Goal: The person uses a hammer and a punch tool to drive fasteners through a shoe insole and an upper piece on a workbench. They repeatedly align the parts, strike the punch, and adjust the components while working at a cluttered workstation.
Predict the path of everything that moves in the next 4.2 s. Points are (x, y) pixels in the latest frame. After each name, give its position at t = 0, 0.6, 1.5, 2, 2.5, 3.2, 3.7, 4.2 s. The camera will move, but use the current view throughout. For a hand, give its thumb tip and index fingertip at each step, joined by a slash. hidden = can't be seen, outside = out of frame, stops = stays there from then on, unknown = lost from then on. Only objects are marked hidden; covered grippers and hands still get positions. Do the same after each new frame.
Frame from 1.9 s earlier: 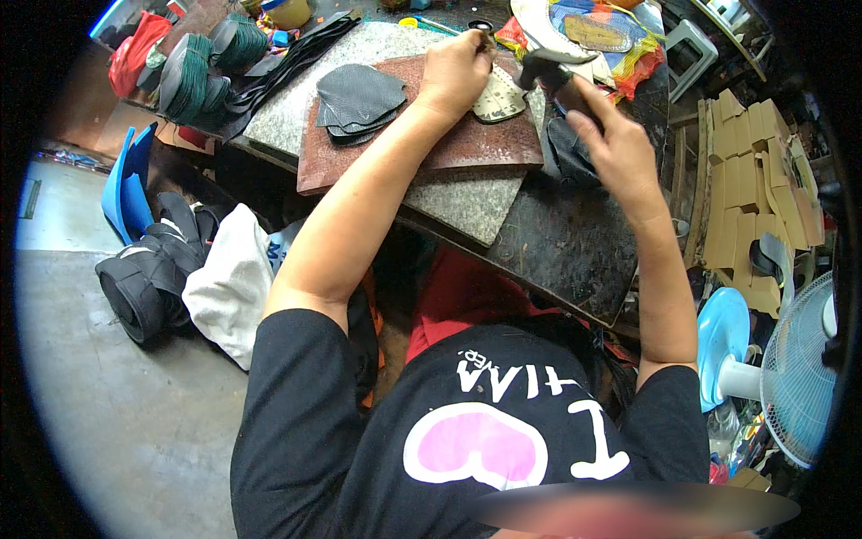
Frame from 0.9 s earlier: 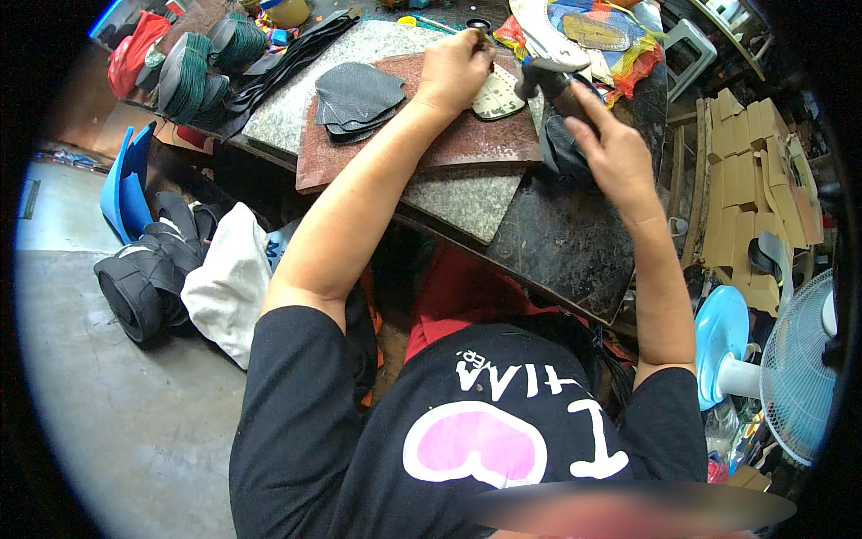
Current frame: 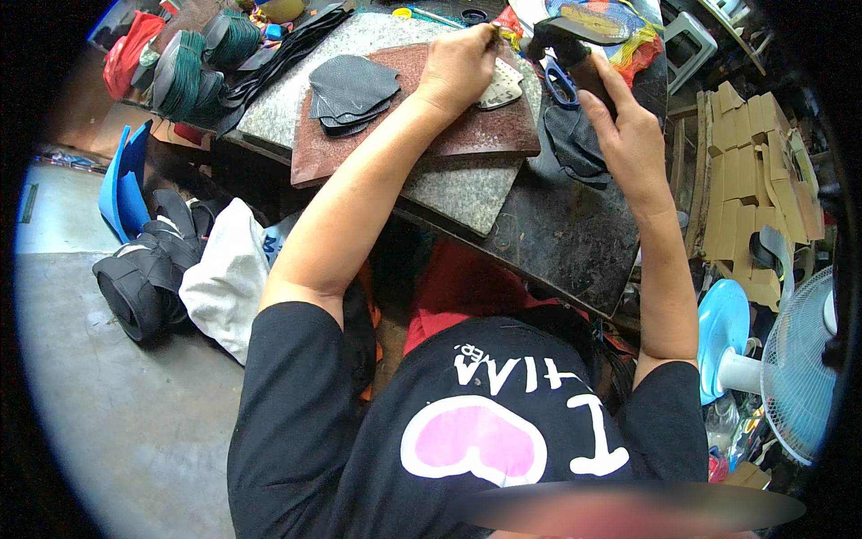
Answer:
claw hammer with wooden handle: (587, 70) (577, 70) (563, 92) (594, 58) (584, 67) (558, 87) (587, 60) (591, 64)
metal punch tool: (493, 34) (479, 33) (476, 33) (520, 47) (500, 39) (474, 32) (520, 49) (506, 44)
left hand: (498, 47)/(496, 39) (492, 46)/(488, 41) (492, 46)/(490, 43) (511, 55)/(512, 46) (500, 58)/(499, 44) (492, 43)/(491, 43) (515, 64)/(516, 48) (508, 56)/(505, 42)
right hand: (575, 99)/(584, 63) (582, 91)/(587, 55) (566, 117)/(572, 86) (584, 67)/(597, 27) (574, 96)/(582, 55) (563, 111)/(568, 82) (586, 65)/(592, 30) (588, 84)/(600, 47)

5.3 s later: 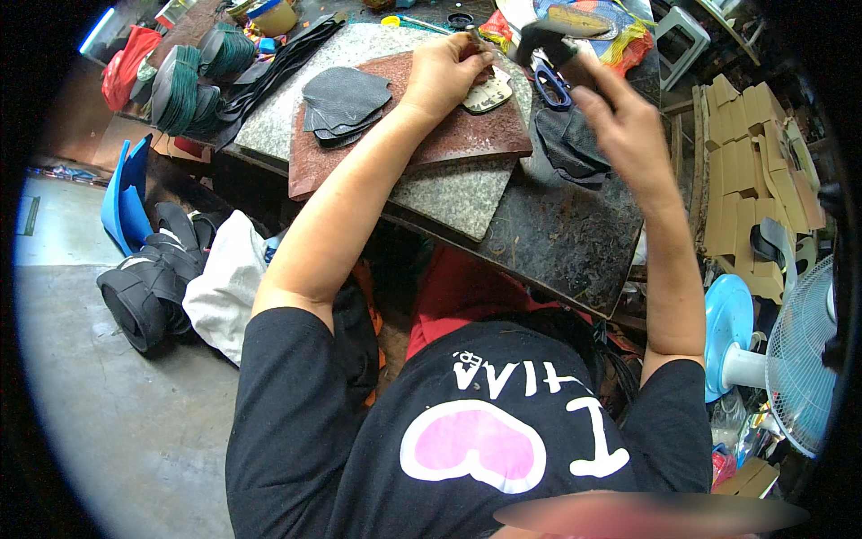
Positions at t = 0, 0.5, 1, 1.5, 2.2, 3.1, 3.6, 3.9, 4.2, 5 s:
claw hammer with wooden handle: (574, 67) (607, 43) (560, 89) (503, 83) (493, 83) (556, 108) (579, 75) (611, 56) (612, 115) (610, 207)
metal punch tool: (475, 40) (502, 50) (495, 53) (439, 34) (430, 31) (474, 43) (511, 60) (508, 59) (487, 49) (454, 31)
left hand: (492, 56)/(488, 49) (501, 62)/(501, 51) (492, 63)/(492, 50) (449, 38)/(452, 37) (441, 36)/(442, 34) (492, 53)/(489, 49) (510, 74)/(511, 59) (504, 69)/(506, 58) (497, 57)/(486, 52) (463, 48)/(462, 22)
right hand: (576, 88)/(581, 51) (614, 82)/(623, 38) (566, 113)/(571, 74) (527, 125)/(536, 95) (519, 129)/(531, 98) (558, 131)/(565, 99) (576, 85)/(588, 46) (613, 78)/(625, 36) (614, 152)/(623, 112) (655, 276)/(674, 246)

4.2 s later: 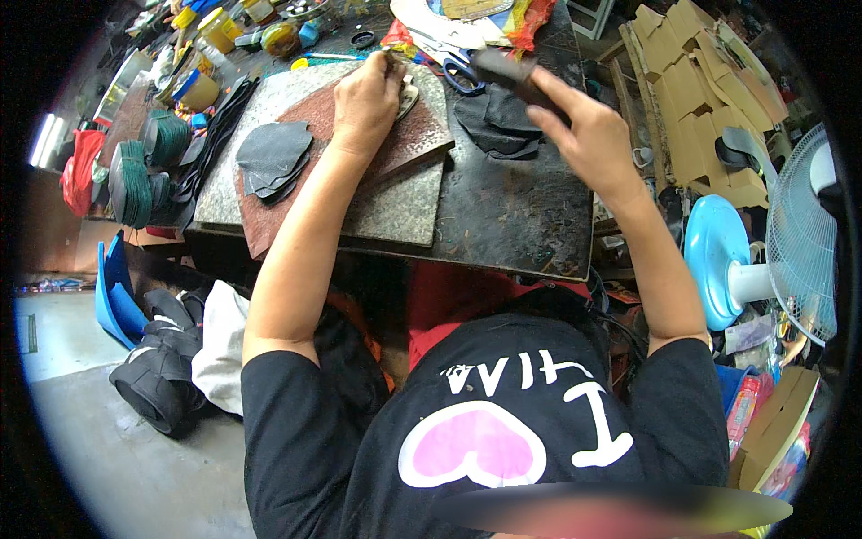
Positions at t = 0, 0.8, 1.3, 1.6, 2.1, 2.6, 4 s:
claw hammer with wooden handle: (525, 81) (547, 171) stops
metal punch tool: (389, 62) (352, 57) (369, 62) (382, 63) (493, 213) (447, 151) (481, 179)
folded purple banknote: (759, 333) (759, 333) (759, 333) (761, 326) (758, 324) (728, 319) (673, 307)
left hand: (401, 66)/(390, 65) (366, 69)/(358, 44) (372, 68)/(373, 63) (374, 71)/(381, 60) (482, 214)/(502, 207) (448, 160)/(453, 147) (472, 188)/(480, 174)
right hand: (537, 116)/(533, 74) (621, 223)/(630, 187) (739, 294)/(751, 288) (734, 304)/(744, 303) (744, 314)/(762, 305) (708, 309)/(711, 299) (673, 300)/(662, 291)

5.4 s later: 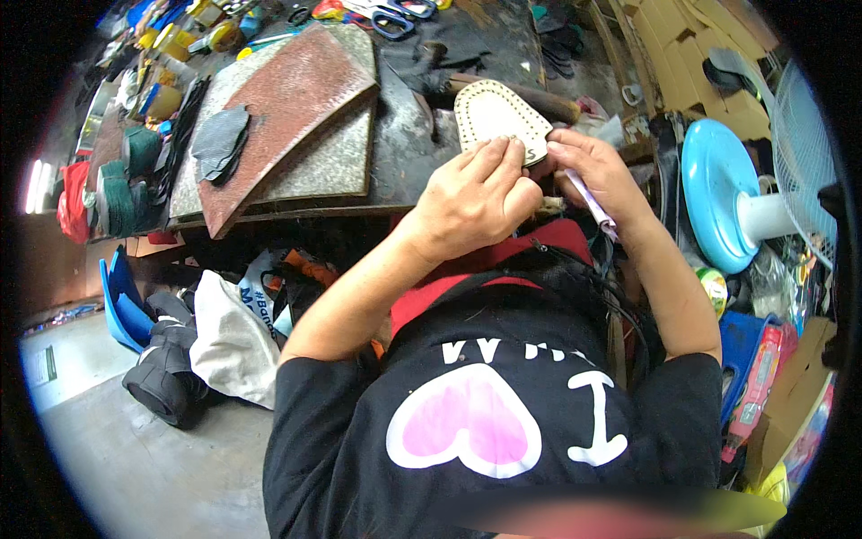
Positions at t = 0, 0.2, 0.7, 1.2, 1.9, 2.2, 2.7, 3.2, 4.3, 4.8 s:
metal punch tool: (550, 205) (545, 188) (521, 140) (527, 141) (526, 148) (530, 150) (533, 166) (554, 202) (565, 171) (426, 120)
cream perforated template: (498, 121) (517, 131) (518, 128) (542, 149) (545, 158) (546, 161) (545, 158) (543, 169) (555, 167) (528, 150)
black leather upper piece: (536, 164) (554, 174) (554, 158) (564, 172) (568, 167) (567, 168) (561, 179) (570, 189) (586, 174) (615, 148)
folded purple banknote: (593, 205) (598, 227) (604, 229) (602, 254) (603, 243) (599, 249) (604, 252) (609, 253) (601, 257) (655, 216)
left hand: (524, 182)/(512, 183) (541, 193)/(528, 182) (538, 172)/(512, 157) (555, 182)/(521, 163) (551, 187)/(515, 167) (552, 190)/(517, 171) (537, 186)/(520, 176) (542, 211)/(536, 204) (583, 212)/(552, 177) (482, 131)/(453, 129)
right hand: (550, 142)/(527, 154) (555, 165)/(539, 161) (563, 163)/(545, 167) (571, 194)/(554, 181) (569, 177)/(552, 186) (561, 180)/(553, 195) (559, 187)/(571, 209) (563, 192)/(555, 202) (575, 190)/(579, 190) (649, 143)/(643, 154)

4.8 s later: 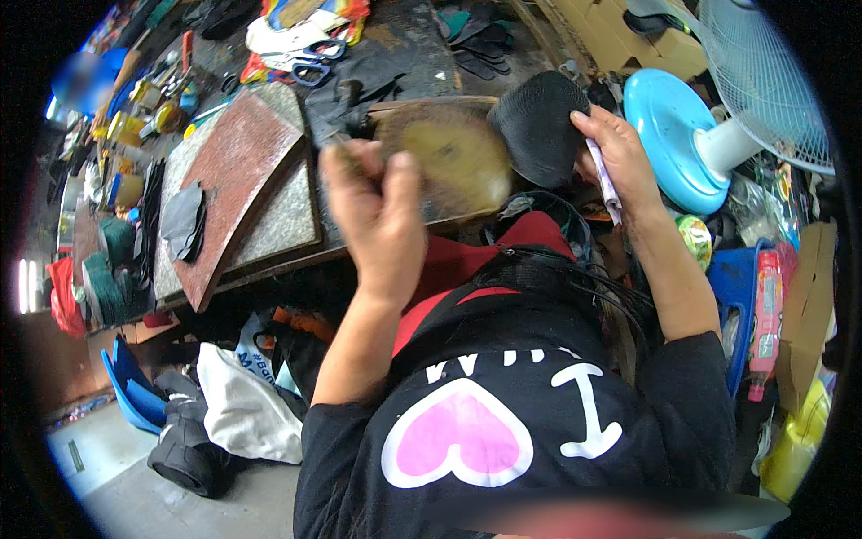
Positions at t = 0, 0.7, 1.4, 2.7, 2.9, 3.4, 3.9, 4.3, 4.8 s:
claw hammer with wooden handle: (404, 110) (404, 110) (404, 110) (405, 105) (402, 88) (416, 34) hidden hidden hidden
metal punch tool: (346, 159) (453, 135) (443, 132) (259, 116) (298, 106) (305, 88) (327, 101) (320, 170) (210, 384)
cream perforated template: (444, 159) (414, 185) stops
black leather upper piece: (541, 128) (560, 138) (524, 160) (197, 148) stops
folded purple banknote: (605, 182) (626, 193) (600, 209) (506, 124) (493, 115) (464, 51) (385, 110) (486, 88) (254, 236)
left hand: (401, 153)/(372, 160) (488, 161)/(460, 144) (495, 170)/(462, 153) (282, 134)/(256, 130) (319, 123)/(293, 117) (336, 98)/(309, 96) (363, 113)/(347, 106) (366, 175)/(340, 173) (228, 385)/(223, 392)
right hand: (577, 111)/(575, 124) (591, 121)/(587, 139) (543, 159)/(526, 140) (423, 121)/(422, 90) (423, 101)/(427, 80) (411, 12)/outside (377, 116)/(372, 114) (492, 57)/(473, 62) (260, 220)/(243, 238)

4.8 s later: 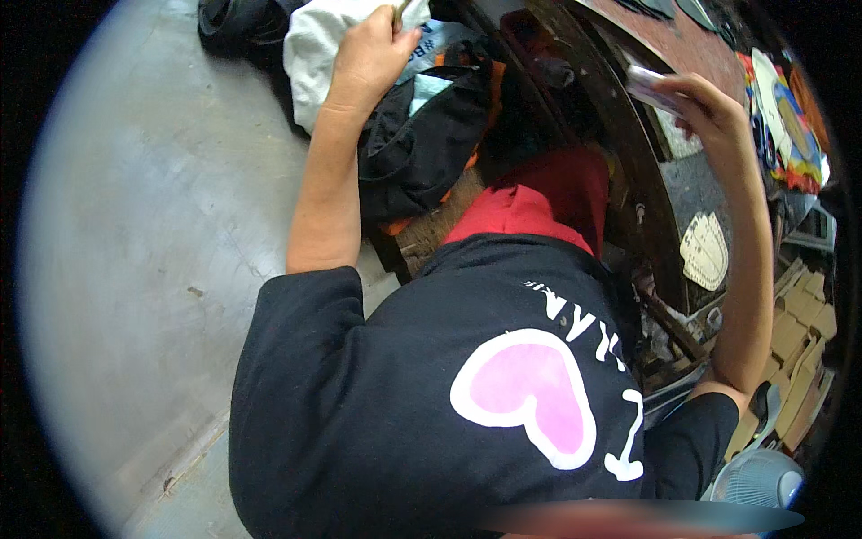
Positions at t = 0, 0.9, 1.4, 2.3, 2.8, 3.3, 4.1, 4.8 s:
metal punch tool: (400, 13) (357, 61) (427, 70) (389, 61) (394, 45) (393, 54) (741, 187) (697, 197)
cream perforated template: (704, 251) (704, 251) (704, 251) (704, 251) (704, 251) (704, 251) (704, 251) (752, 259)
black leather upper piece: hidden hidden (741, 175) (741, 175) (741, 175) (741, 175) (728, 202) (699, 213)
black fabric bag: (420, 141) (414, 144) (411, 166) (400, 168) (405, 168) (402, 164) (539, 140) (539, 140)
left hand: (409, 37)/(393, 32) (372, 100)/(355, 82) (447, 87)/(438, 72) (411, 63)/(397, 62) (412, 67)/(399, 52) (405, 71)/(387, 55) (721, 205)/(737, 190) (694, 213)/(705, 200)
right hand: (674, 103)/(654, 80) (468, 87)/(485, 64) (435, 123)/(432, 115) (420, 97)/(423, 93) (418, 94)/(425, 90) (537, 151)/(537, 134) (729, 257)/(743, 251) (774, 251)/(772, 243)

